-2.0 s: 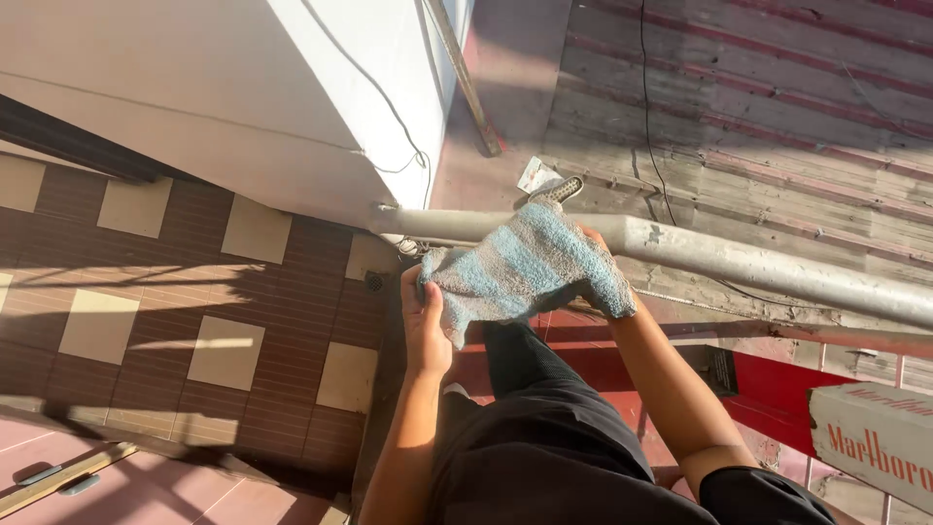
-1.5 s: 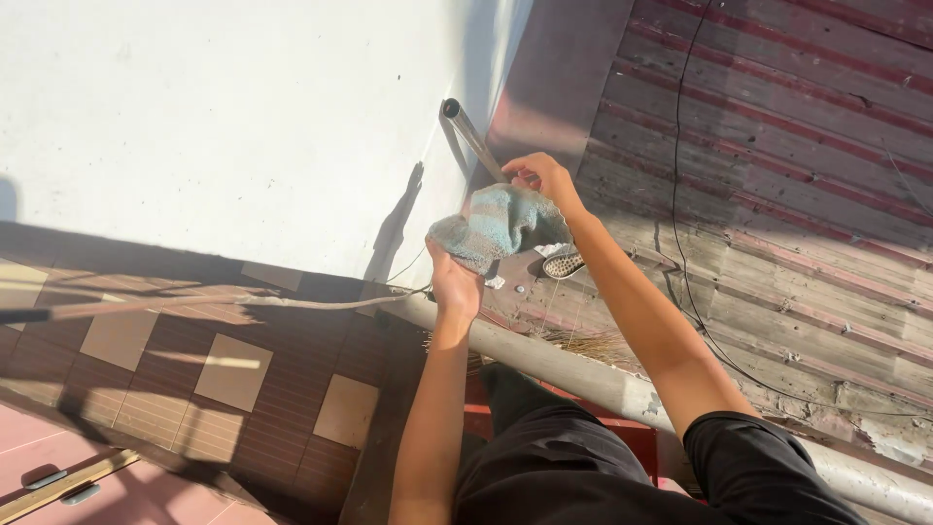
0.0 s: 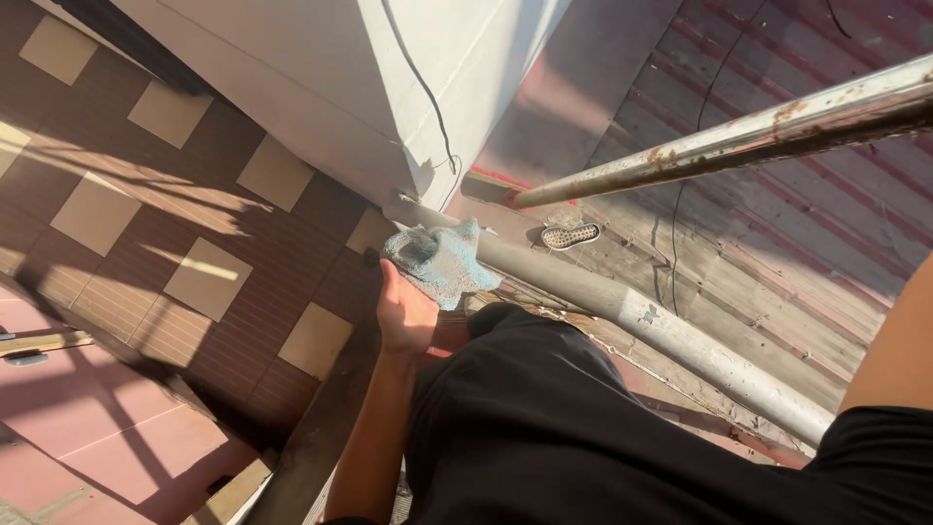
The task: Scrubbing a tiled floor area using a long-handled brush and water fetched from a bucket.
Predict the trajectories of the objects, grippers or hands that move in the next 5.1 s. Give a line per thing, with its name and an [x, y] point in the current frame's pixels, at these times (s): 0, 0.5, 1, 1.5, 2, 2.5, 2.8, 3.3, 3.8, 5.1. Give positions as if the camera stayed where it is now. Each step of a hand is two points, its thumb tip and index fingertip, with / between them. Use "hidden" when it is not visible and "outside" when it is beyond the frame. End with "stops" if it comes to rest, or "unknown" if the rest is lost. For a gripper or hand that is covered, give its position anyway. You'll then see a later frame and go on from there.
blue and grey striped cloth: [442, 261] [354, 446] outside [150, 495] [6, 372] outside outside outside outside hidden
long-handled scrub brush: hidden hidden outside [91, 407] outside outside outside outside outside hidden
left hand: [382, 260]/[424, 233] [301, 453]/[324, 417] outside [122, 523]/[120, 497] outside outside outside outside outside outside

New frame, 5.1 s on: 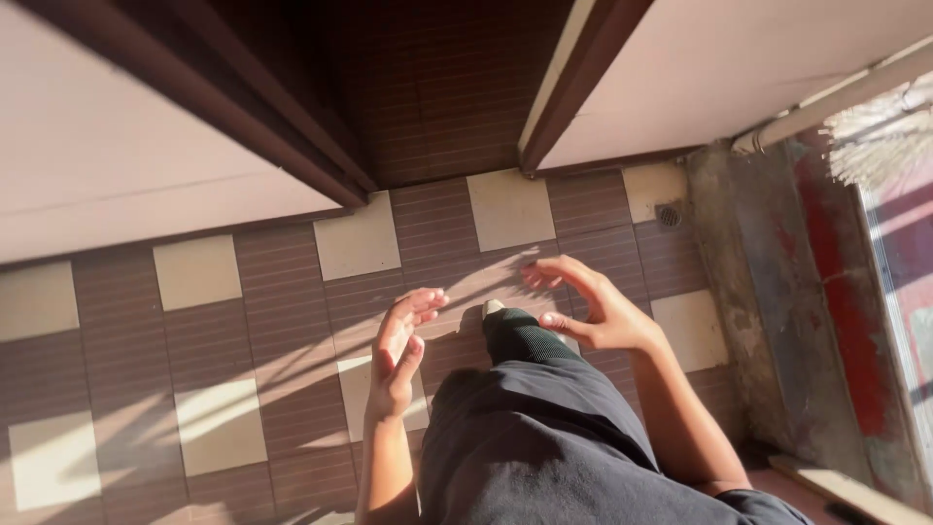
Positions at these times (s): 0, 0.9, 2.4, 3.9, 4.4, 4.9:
left hand: [421, 340]/[432, 294] outside outside outside outside outside
right hand: [538, 323]/[524, 267] outside outside outside outside outside

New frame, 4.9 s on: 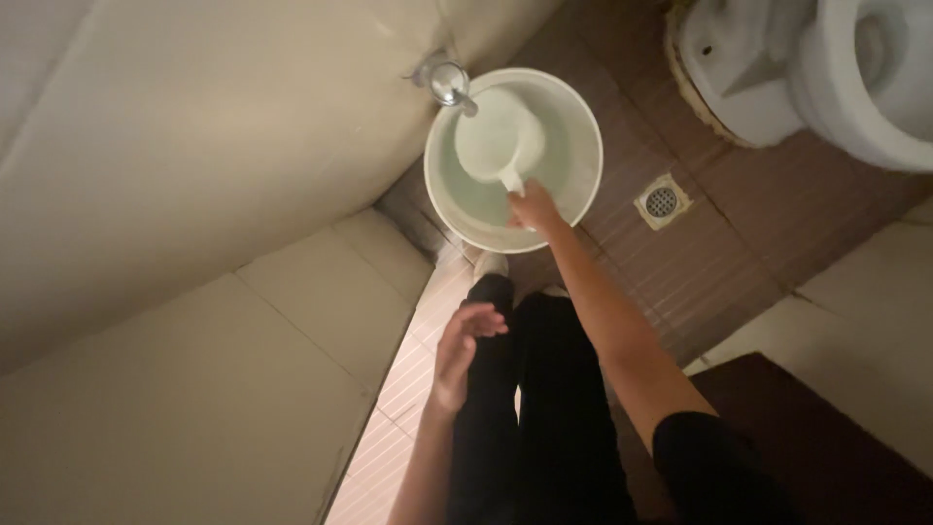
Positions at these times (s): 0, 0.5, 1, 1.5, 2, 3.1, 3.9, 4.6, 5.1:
white plastic water dipper: [500, 140] [474, 164] [523, 220] [469, 371] [260, 453] outside outside outside outside
left hand: [471, 341]/[488, 308] [543, 374]/[545, 336] [510, 369]/[509, 337] outside outside outside outside outside outside
right hand: [507, 195]/[515, 195] [498, 195]/[504, 182] [576, 266]/[569, 246] [548, 417]/[534, 404] outside outside outside outside outside

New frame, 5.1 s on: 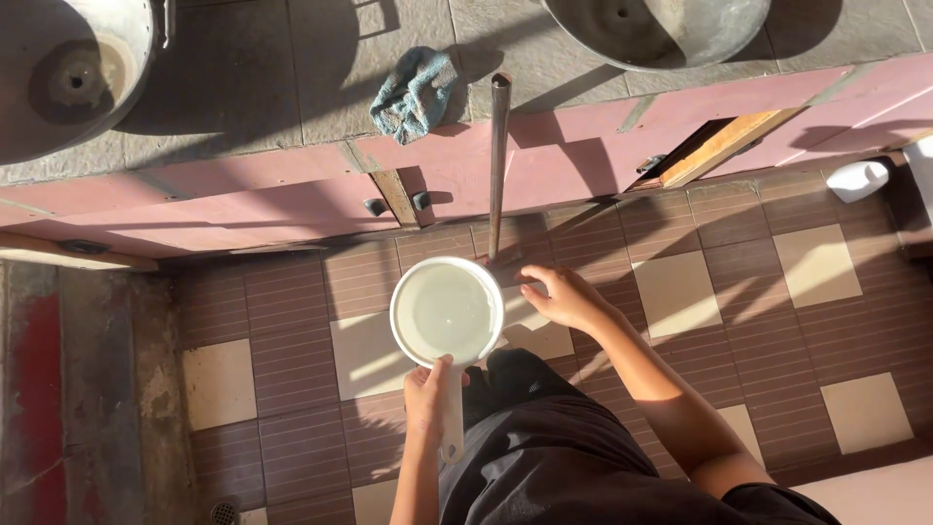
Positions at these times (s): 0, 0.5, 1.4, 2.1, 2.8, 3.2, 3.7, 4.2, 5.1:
long-handled scrub brush: [497, 168] [466, 134] [480, 324] [454, 404] [457, 398] [446, 408] [439, 404] [433, 415] [447, 409]
white plastic water dipper: [448, 316] [319, 123] [413, 162] [514, 280] [566, 211] [492, 141] [509, 131] [524, 164] [527, 203]
left hand: [444, 359]/[457, 372] [313, 167]/[324, 188] [382, 188]/[374, 211] [487, 291]/[474, 285] [519, 234]/[516, 230] [467, 145]/[465, 146] [489, 44]/[486, 50] [467, 42]/[469, 44] unknown
right hand: [520, 295]/[519, 285] [468, 103]/[468, 78] [431, 388]/[436, 408] [397, 392]/[388, 403] [411, 389]/[404, 397] [404, 399]/[420, 425] [387, 419]/[406, 428] [372, 434]/[395, 438] [387, 438]/[408, 437]

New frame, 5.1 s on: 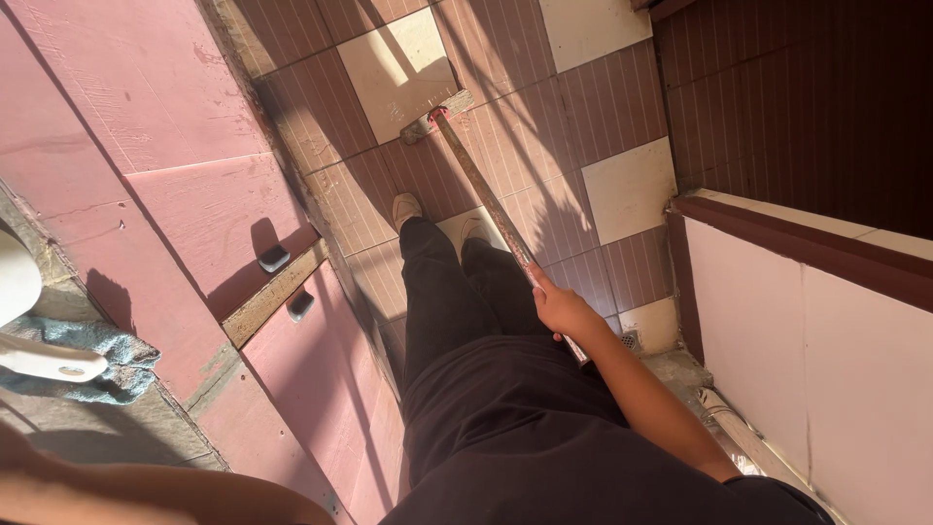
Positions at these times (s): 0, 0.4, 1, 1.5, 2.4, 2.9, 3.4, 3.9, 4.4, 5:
long-handled scrub brush: [499, 222] [479, 210] [374, 30] outside outside outside outside outside outside outside
right hand: [535, 291]/[535, 261] [507, 284]/[508, 253] [392, 122]/[402, 94] [382, 99]/[397, 78] outside outside outside outside outside outside

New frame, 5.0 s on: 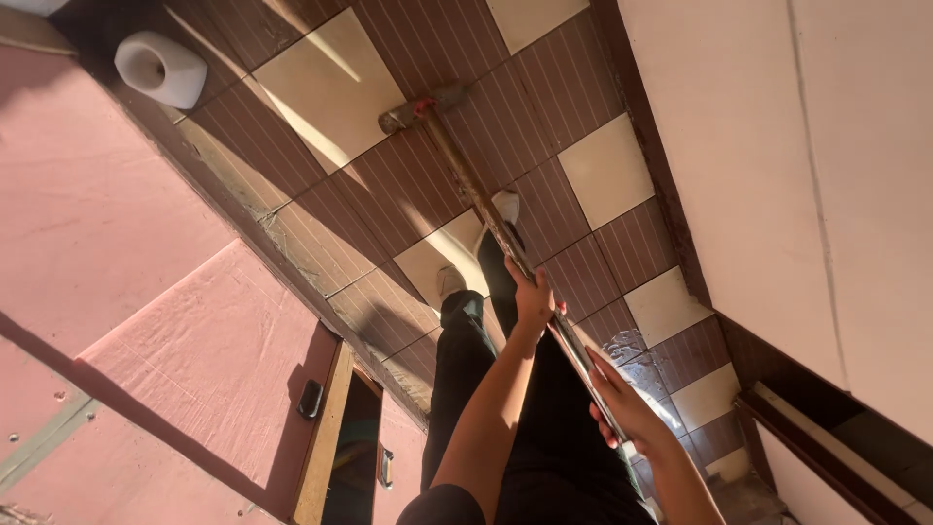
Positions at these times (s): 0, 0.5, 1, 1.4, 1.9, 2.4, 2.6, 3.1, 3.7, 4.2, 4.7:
long-handled scrub brush: [507, 245] [593, 189] [588, 33] [607, 92] [503, 5] [518, 66] [588, 12] [628, 2] [650, 100] [645, 74] [515, 44]
left hand: [539, 266]/[503, 254] [617, 219]/[575, 206] [609, 88]/[564, 81] [605, 139]/[566, 123] [452, 64]/[452, 22] [467, 73]/[493, 54] [540, 9]/[548, 1] outside [614, 74]/[628, 82] [607, 25]/[623, 35] outside/[495, 22]
right hand: [586, 369]/[584, 350] [682, 298]/[668, 286] [679, 175]/[664, 169] [678, 196]/[660, 202] [407, 34]/[410, 70] outside outside outside outside/[616, 17] outside outside

